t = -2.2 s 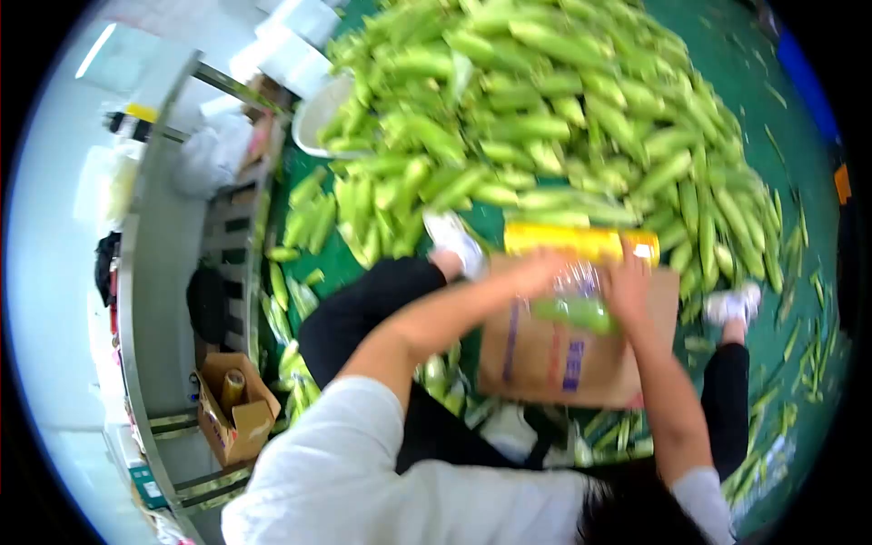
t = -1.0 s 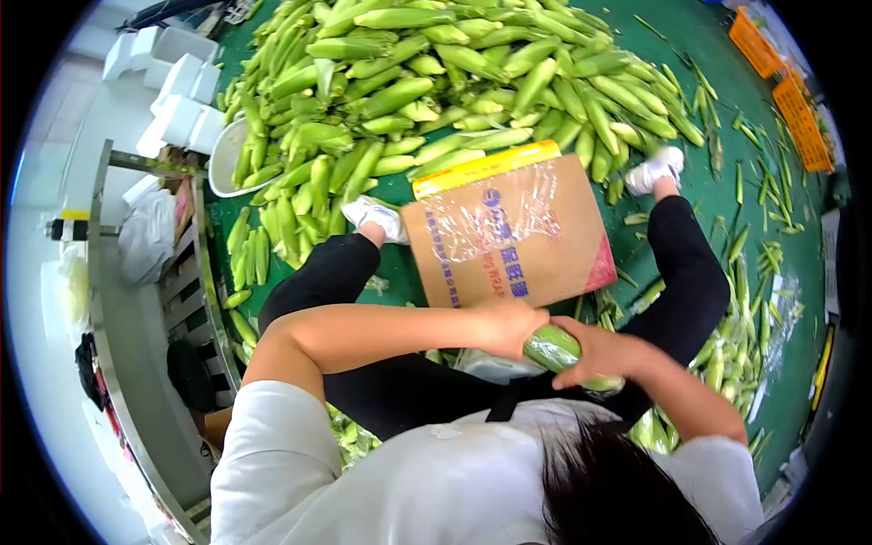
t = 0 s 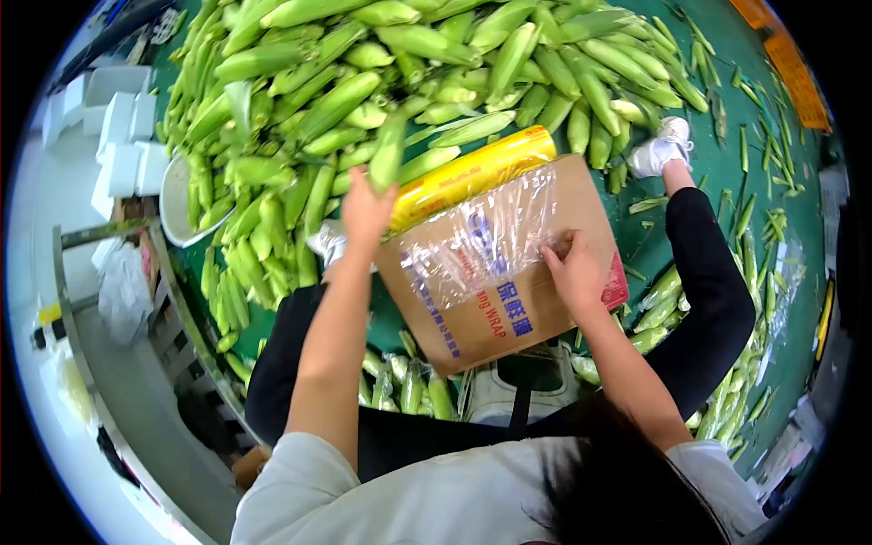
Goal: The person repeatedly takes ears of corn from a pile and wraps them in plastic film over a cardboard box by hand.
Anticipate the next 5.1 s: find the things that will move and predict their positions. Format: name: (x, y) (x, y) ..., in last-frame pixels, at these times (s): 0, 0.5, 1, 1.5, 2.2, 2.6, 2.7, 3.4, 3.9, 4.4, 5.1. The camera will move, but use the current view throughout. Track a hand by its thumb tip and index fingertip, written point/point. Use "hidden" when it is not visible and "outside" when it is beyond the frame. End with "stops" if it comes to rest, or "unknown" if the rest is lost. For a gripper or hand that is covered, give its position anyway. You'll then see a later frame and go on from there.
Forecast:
green ear of corn: (387, 153) (483, 244) (495, 298) (489, 252) (626, 377) (603, 435) (623, 434) hidden hidden hidden hidden
green ear of corn: (425, 165) (425, 165) (425, 165) (425, 165) (425, 165) (425, 165) (425, 165) (404, 141) (478, 223) (473, 252) (470, 246)
left hand: (402, 185)/(371, 169) (476, 287)/(478, 257) (451, 307)/(449, 299) (485, 200)/(493, 177) (562, 392)/(571, 373) (573, 439)/(600, 410) (566, 381)/(594, 352) (410, 168)/(380, 155) (485, 244)/(475, 210) (431, 290)/(427, 283) (469, 170)/(468, 145)
right hand: (555, 247)/(567, 247) (489, 257)/(494, 230) (507, 308)/(495, 283) (471, 280)/(464, 248) (652, 363)/(605, 361) (611, 480)/(615, 434) (638, 470)/(650, 435) (609, 242)/(618, 230) (503, 236)/(507, 219) (505, 262)/(492, 228) (473, 269)/(457, 235)

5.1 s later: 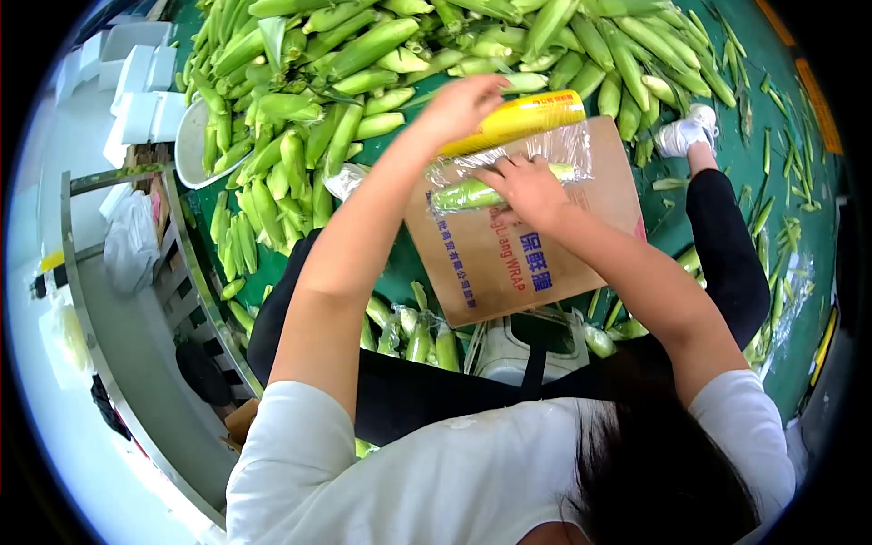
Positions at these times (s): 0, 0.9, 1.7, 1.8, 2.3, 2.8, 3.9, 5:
green ear of corn: (499, 188) (650, 393) hidden hidden hidden hidden hidden hidden
green ear of corn: (518, 83) (518, 83) (518, 83) (513, 80) (488, 77) (522, 201) (503, 205) (612, 370)
left hand: (505, 111)/(505, 89) (577, 291)/(589, 277) (489, 94)/(491, 77) (480, 90)/(479, 72) (479, 102)/(460, 76) (505, 219)/(503, 189) (502, 139)/(509, 118) (563, 350)/(603, 330)
right hand: (500, 213)/(486, 176) (664, 447)/(622, 405) (668, 454)/(691, 444) (695, 440)/(716, 431) (593, 214)/(608, 207) (558, 212)/(562, 194) (512, 179)/(523, 152) (607, 339)/(580, 347)

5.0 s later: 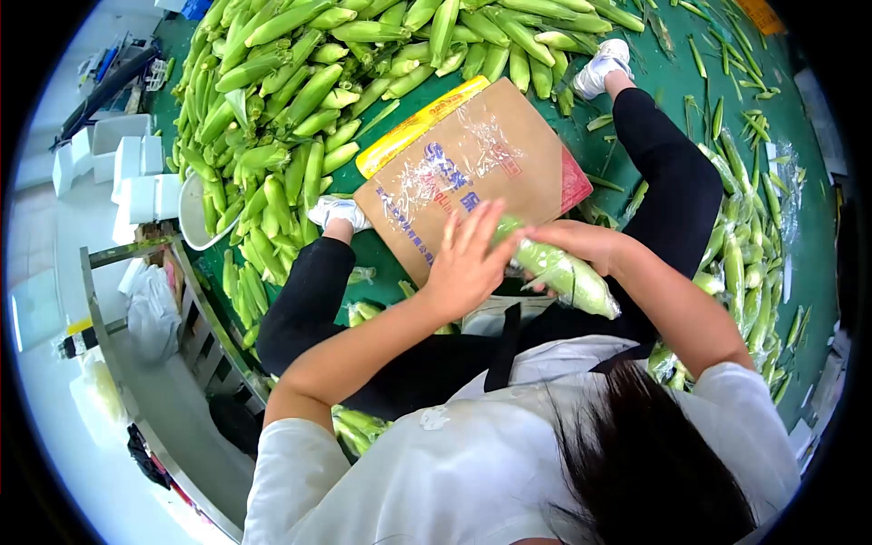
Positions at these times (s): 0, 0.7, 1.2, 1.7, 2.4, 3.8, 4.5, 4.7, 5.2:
cardboard box: (470, 180) (470, 180) (470, 180) (470, 180) (484, 193) (466, 190) stops
green ear of corn: (559, 270) (638, 257) (551, 215) (521, 224) (721, 301) hidden hidden hidden hidden
green ear of corn: hidden hidden hidden hidden hidden (448, 97) (425, 176) (439, 177) (433, 177)
left hand: (495, 259)/(514, 222) (567, 298)/(581, 278) (502, 280)/(506, 256) (478, 294)/(495, 274) (491, 153)/(497, 173) (431, 136)/(424, 98) (425, 234)/(419, 218) (403, 230)/(400, 228) (422, 159)/(417, 136)
right hand: (523, 230)/(516, 257) (735, 305)/(739, 304) (694, 266)/(694, 284) (793, 170)/(777, 144) (717, 351)/(705, 337) (494, 106)/(498, 81) (462, 174)/(433, 155) (477, 175)/(446, 156) (432, 142)/(430, 124)

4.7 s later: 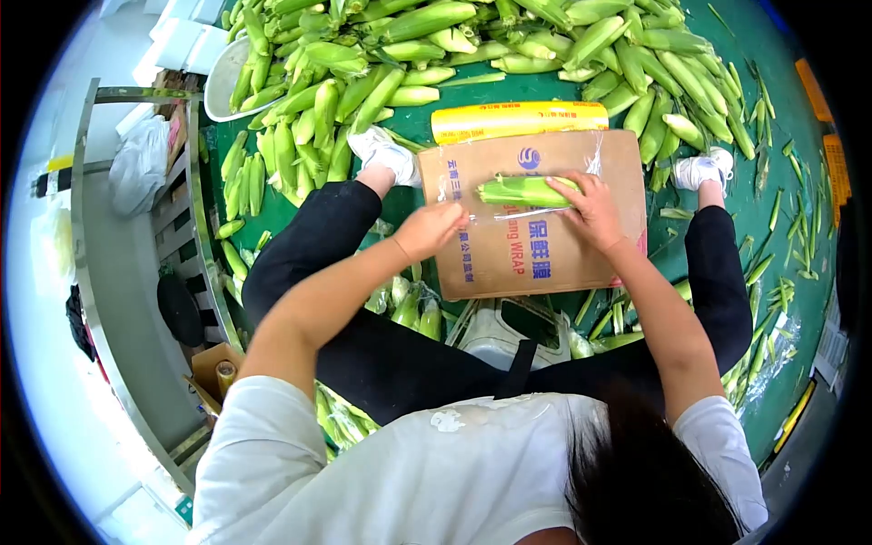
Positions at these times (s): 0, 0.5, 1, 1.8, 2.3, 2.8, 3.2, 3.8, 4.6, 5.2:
green ear of corn: (529, 192) (523, 189) (536, 244) (634, 396) hidden hidden hidden hidden hidden hidden
green ear of corn: (684, 129) (684, 129) (684, 129) (684, 129) (684, 129) (677, 122) (664, 113) (547, 197) (530, 237) (541, 220)
left hand: (461, 223)/(459, 220) (518, 162)/(525, 134) (562, 191)/(584, 180) (582, 361)/(617, 360) (587, 230)/(599, 190) (599, 346)/(626, 334) (576, 161)/(584, 113) (513, 216)/(541, 192) (520, 219)/(526, 212) (572, 177)/(586, 161)
right hand: (563, 212)/(550, 179) (541, 154)/(550, 134) (510, 287)/(512, 269) (637, 372)/(608, 369) (559, 492)/(579, 485) (694, 134)/(699, 113) (668, 112)/(681, 86) (574, 208)/(580, 199) (542, 241)/(537, 219) (511, 240)/(510, 212)

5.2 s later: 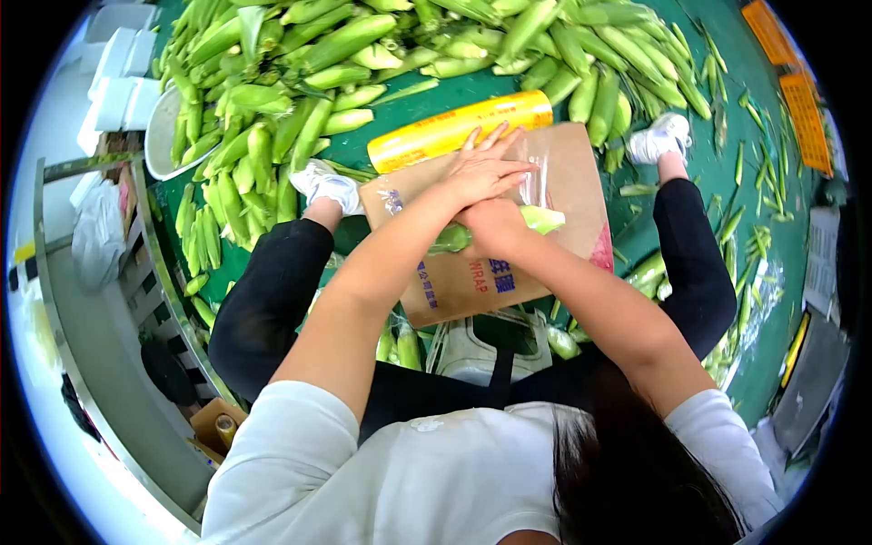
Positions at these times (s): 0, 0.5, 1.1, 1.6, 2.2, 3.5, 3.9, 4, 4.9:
green ear of corn: (496, 229) (565, 413) (622, 450) hidden hidden hidden hidden hidden hidden
green ear of corn: (620, 116) (620, 116) (620, 116) (620, 116) (530, 160) (489, 240) (484, 197) (485, 217) (587, 262)
left hand: (520, 184)/(533, 165) (536, 262)/(557, 240) (560, 250)/(570, 215) (569, 320)/(593, 308) (572, 184)/(549, 138) (460, 225)/(463, 211) (485, 137)/(496, 121) (511, 166)/(522, 149) (610, 401)/(607, 355)
right hand: (467, 263)/(461, 232) (560, 407)/(520, 404) (596, 465)/(616, 445) (642, 182)/(644, 186) (604, 223)/(608, 211) (500, 233)/(501, 214) (463, 221)/(456, 185) (469, 239)/(461, 203) (689, 352)/(684, 301)

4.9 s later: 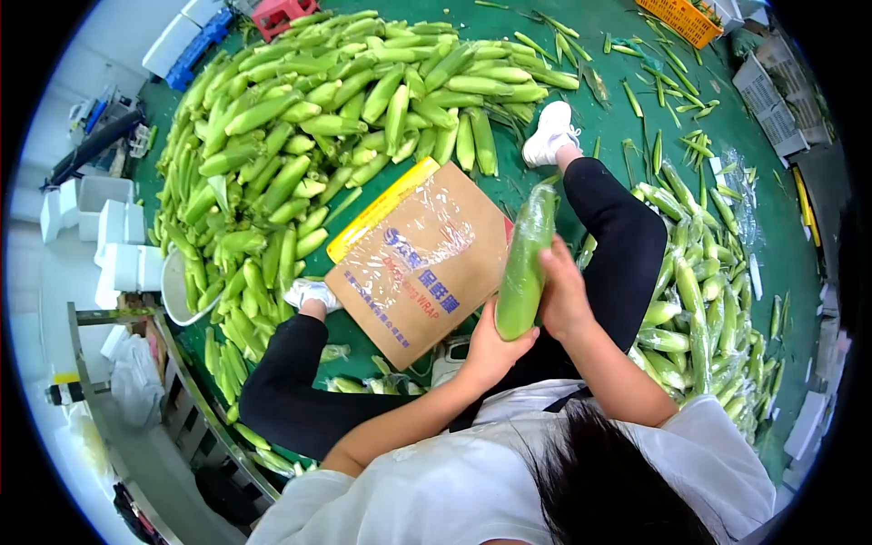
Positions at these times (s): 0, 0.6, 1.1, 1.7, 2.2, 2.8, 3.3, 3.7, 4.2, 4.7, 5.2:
green ear of corn: (526, 262) (697, 433) hidden hidden hidden hidden hidden hidden hidden hidden hidden
green ear of corn: (484, 140) (484, 140) (484, 140) (476, 214) (413, 236) (418, 245) (455, 275) (429, 254) (464, 327) (539, 268) (631, 314)
left hand: (537, 330)/(515, 298) (594, 361)/(627, 343) (492, 319)/(511, 297) (417, 152)/(423, 148) (350, 238)/(360, 230) (389, 265)/(381, 270) (378, 305)/(374, 302) (344, 226)/(334, 201) (431, 229)/(437, 211) (487, 290)/(494, 275) (603, 368)/(609, 330)
right hand: (553, 242)/(544, 218) (707, 390)/(701, 383) (492, 143)/(506, 131) (439, 163)/(446, 146) (522, 165)/(531, 166) (412, 251)/(399, 229) (441, 266)/(415, 258) (382, 237)/(379, 223) (419, 321)/(437, 314) (515, 221)/(487, 240) (668, 247)/(657, 229)

